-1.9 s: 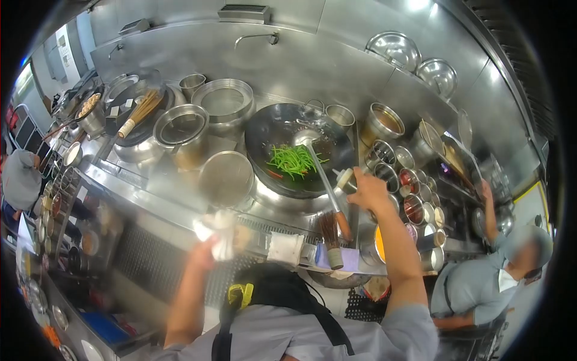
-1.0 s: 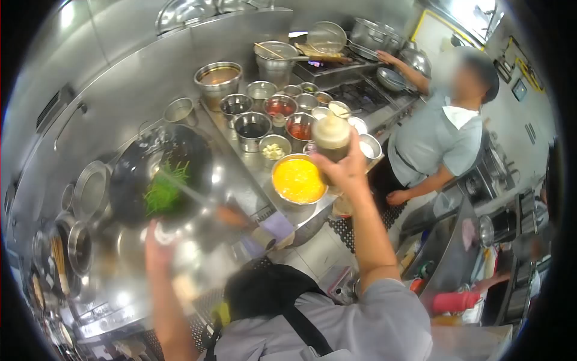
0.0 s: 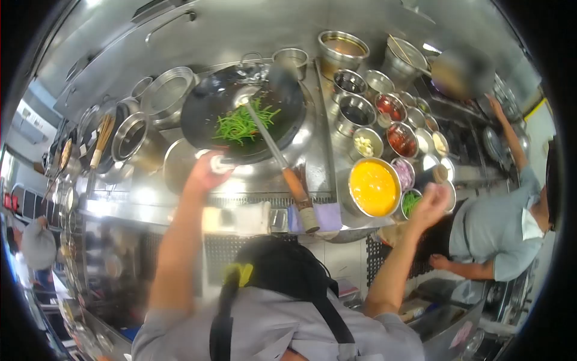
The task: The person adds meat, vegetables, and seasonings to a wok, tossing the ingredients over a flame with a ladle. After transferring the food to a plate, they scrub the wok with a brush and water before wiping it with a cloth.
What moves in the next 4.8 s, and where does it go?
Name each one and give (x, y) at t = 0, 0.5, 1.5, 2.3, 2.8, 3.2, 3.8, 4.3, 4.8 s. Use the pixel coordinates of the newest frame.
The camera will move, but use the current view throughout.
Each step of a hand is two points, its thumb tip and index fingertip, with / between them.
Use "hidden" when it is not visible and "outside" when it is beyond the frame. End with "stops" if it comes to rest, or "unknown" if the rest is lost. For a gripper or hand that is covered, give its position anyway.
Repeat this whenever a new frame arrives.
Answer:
black wok: (243, 114) (238, 112) (231, 124) (239, 117) (239, 113) (241, 111) (242, 110) (237, 118) (232, 122)
long metal ladle with wooden grip: (270, 142) (260, 140) (291, 186) (254, 138) (277, 151) (244, 153) (260, 155) (270, 151) (273, 163)
white cloth: (217, 162) (215, 164) (210, 189) (215, 169) (218, 162) (222, 163) (223, 160) (215, 170) (212, 185)
stir-fried green beans: (243, 124) (238, 123) (223, 134) (223, 122) (221, 118) (215, 132) (241, 104) (237, 135) (223, 113)
left hand: (221, 152)/(226, 150) (222, 154)/(223, 155) (209, 165)/(214, 165) (220, 164)/(226, 161) (220, 152)/(225, 154) (225, 153)/(228, 155) (226, 151)/(229, 151) (218, 163)/(222, 165) (215, 171)/(222, 169)
right hand: (427, 185)/(436, 185) (276, 196)/(272, 162) (332, 240)/(331, 215) (276, 181)/(276, 159) (293, 205)/(285, 176) (262, 207)/(259, 177) (286, 198)/(279, 174) (312, 193)/(299, 166) (314, 219)/(311, 192)

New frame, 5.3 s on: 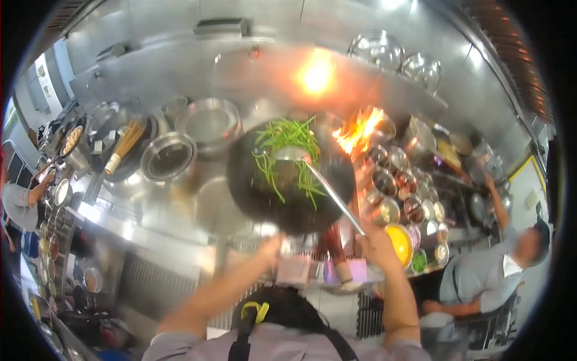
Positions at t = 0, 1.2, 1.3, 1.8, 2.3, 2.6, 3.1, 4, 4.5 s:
black wok: (290, 178) (292, 169) (292, 168) (294, 169) (287, 185) (295, 175) (280, 196) (291, 167) (277, 204)
long metal ladle with wooden grip: (331, 193) (316, 189) (308, 190) (309, 181) (356, 239) (334, 192) (345, 256) (349, 220) (373, 205)
white cloth: (273, 236) (283, 214) (283, 214) (282, 214) (276, 245) (282, 232) (276, 246) (288, 214) (266, 255)
stir-fried green beans: (288, 146) (284, 164) (280, 166) (281, 168) (286, 190) (295, 167) (274, 196) (287, 171) (266, 216)
left hand: (284, 231)/(287, 231) (290, 207)/(291, 208) (289, 207)/(290, 208) (288, 207)/(290, 208) (283, 229)/(286, 229) (288, 230)/(290, 228) (283, 232)/(288, 231) (296, 209)/(297, 208) (274, 246)/(275, 246)
right hand: (359, 238)/(359, 220) (319, 223)/(326, 205) (320, 235)/(324, 214) (315, 214)/(319, 195) (401, 288)/(397, 268) (371, 239)/(367, 221) (376, 292)/(374, 270) (342, 273)/(354, 255) (358, 271)/(360, 255)

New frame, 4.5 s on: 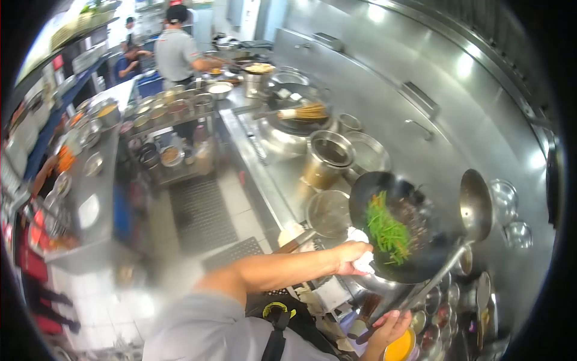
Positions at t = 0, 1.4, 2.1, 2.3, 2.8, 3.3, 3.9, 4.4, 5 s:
black wok: (399, 227) (174, 210) (164, 189) (170, 216) (158, 217) (150, 209) (153, 215) (150, 227) (146, 218)
long metal ladle with wooden grip: (440, 275) (206, 199) (176, 205) (174, 224) (166, 216) (127, 205) (95, 214) (95, 216) (144, 199)
white cloth: (362, 253) (173, 242) (171, 230) (172, 249) (166, 253) (157, 248) (169, 255) (165, 262) (155, 252)
stir-fried green beans: (388, 229) (181, 213) (168, 183) (161, 210) (145, 195) (121, 197) (89, 209) stops
left hand: (373, 251)/(374, 252) (175, 237)/(178, 236) (175, 226)/(178, 229) (175, 242)/(177, 242) (168, 247)/(170, 246) (160, 242)/(163, 242) (169, 249)/(174, 251) (167, 255)/(171, 256) (156, 244)/(158, 244)
right hand: (397, 312)/(404, 306) (217, 239)/(222, 218) (184, 219)/(186, 210) (185, 228)/(184, 226) (184, 233)/(182, 223) (143, 207)/(140, 206) (104, 229)/(103, 215) (114, 234)/(105, 218) (171, 229)/(159, 212)

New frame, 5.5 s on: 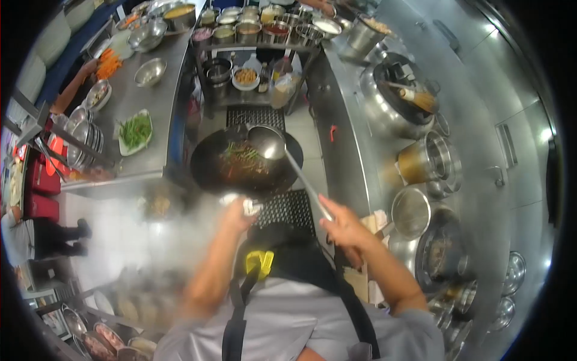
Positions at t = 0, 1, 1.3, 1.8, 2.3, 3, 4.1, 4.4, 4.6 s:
black wok: (246, 162) (267, 161) (271, 164) (271, 166) (267, 164) (261, 180) (233, 167) (212, 168) (206, 169)
long metal ladle with wooden grip: (304, 180) (271, 169) (280, 177) (280, 172) (310, 166) (284, 189) (145, 157) (134, 155) (133, 154)
white cloth: (243, 205) (253, 212) (256, 214) (257, 214) (252, 210) (248, 221) (233, 221) (224, 221) (221, 222)
left hand: (245, 190)/(248, 190) (260, 205)/(263, 203) (263, 207)/(263, 207) (264, 206)/(265, 206) (260, 205)/(261, 205) (255, 214)/(255, 214) (240, 215)/(242, 216) (231, 215)/(235, 214) (228, 217)/(231, 215)
right hand: (324, 225)/(321, 201) (273, 189)/(275, 171) (281, 197)/(285, 177) (285, 193)/(289, 176) (311, 192)/(315, 175) (299, 198)/(293, 192) (175, 176)/(174, 147) (172, 174)/(163, 150) (173, 171)/(162, 148)

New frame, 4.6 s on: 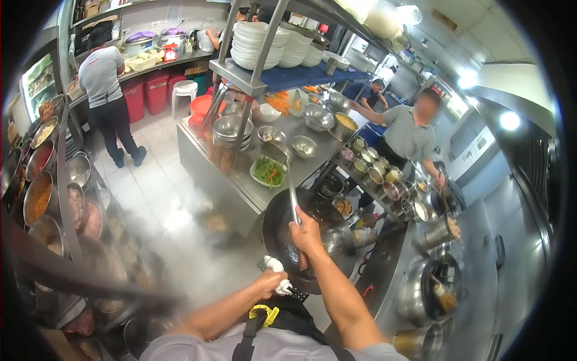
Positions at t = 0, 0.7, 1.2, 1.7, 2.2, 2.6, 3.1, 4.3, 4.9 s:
black wok: (308, 241) (393, 259) outside outside stops
long metal ladle with wooden grip: (292, 190) (451, 283) hidden hidden outside outside outside stops
white cloth: (279, 276) (321, 279) (389, 360) outside outside outside outside stops
left hand: (287, 277)/(289, 278) (353, 295)/(353, 296) outside outside outside outside outside outside outside
right hand: (294, 223)/(300, 205) (440, 325)/(450, 307) unknown

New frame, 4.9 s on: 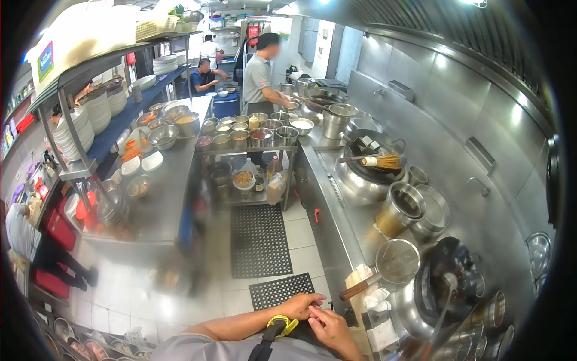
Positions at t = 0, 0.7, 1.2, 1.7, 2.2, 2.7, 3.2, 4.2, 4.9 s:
long metal ladle with wooden grip: (442, 318) (442, 318) (445, 309) (484, 304) (488, 285) (456, 230) (458, 233) (473, 268) (458, 230)
left hand: (319, 309)/(324, 298) (316, 311)/(321, 298) (356, 320)/(360, 313) (390, 295)/(389, 287) (267, 312)/(264, 312) (283, 313)/(281, 308) (273, 316)/(271, 319) (295, 306)/(293, 306) (312, 257)/(312, 255)
right hand: (312, 321)/(312, 309) (307, 323)/(307, 310) (428, 337)/(441, 324) (479, 317)/(484, 312) (484, 294)/(487, 291) (454, 243)/(458, 236) (473, 237)/(469, 238) (467, 296)/(476, 282) (472, 236)/(466, 236)

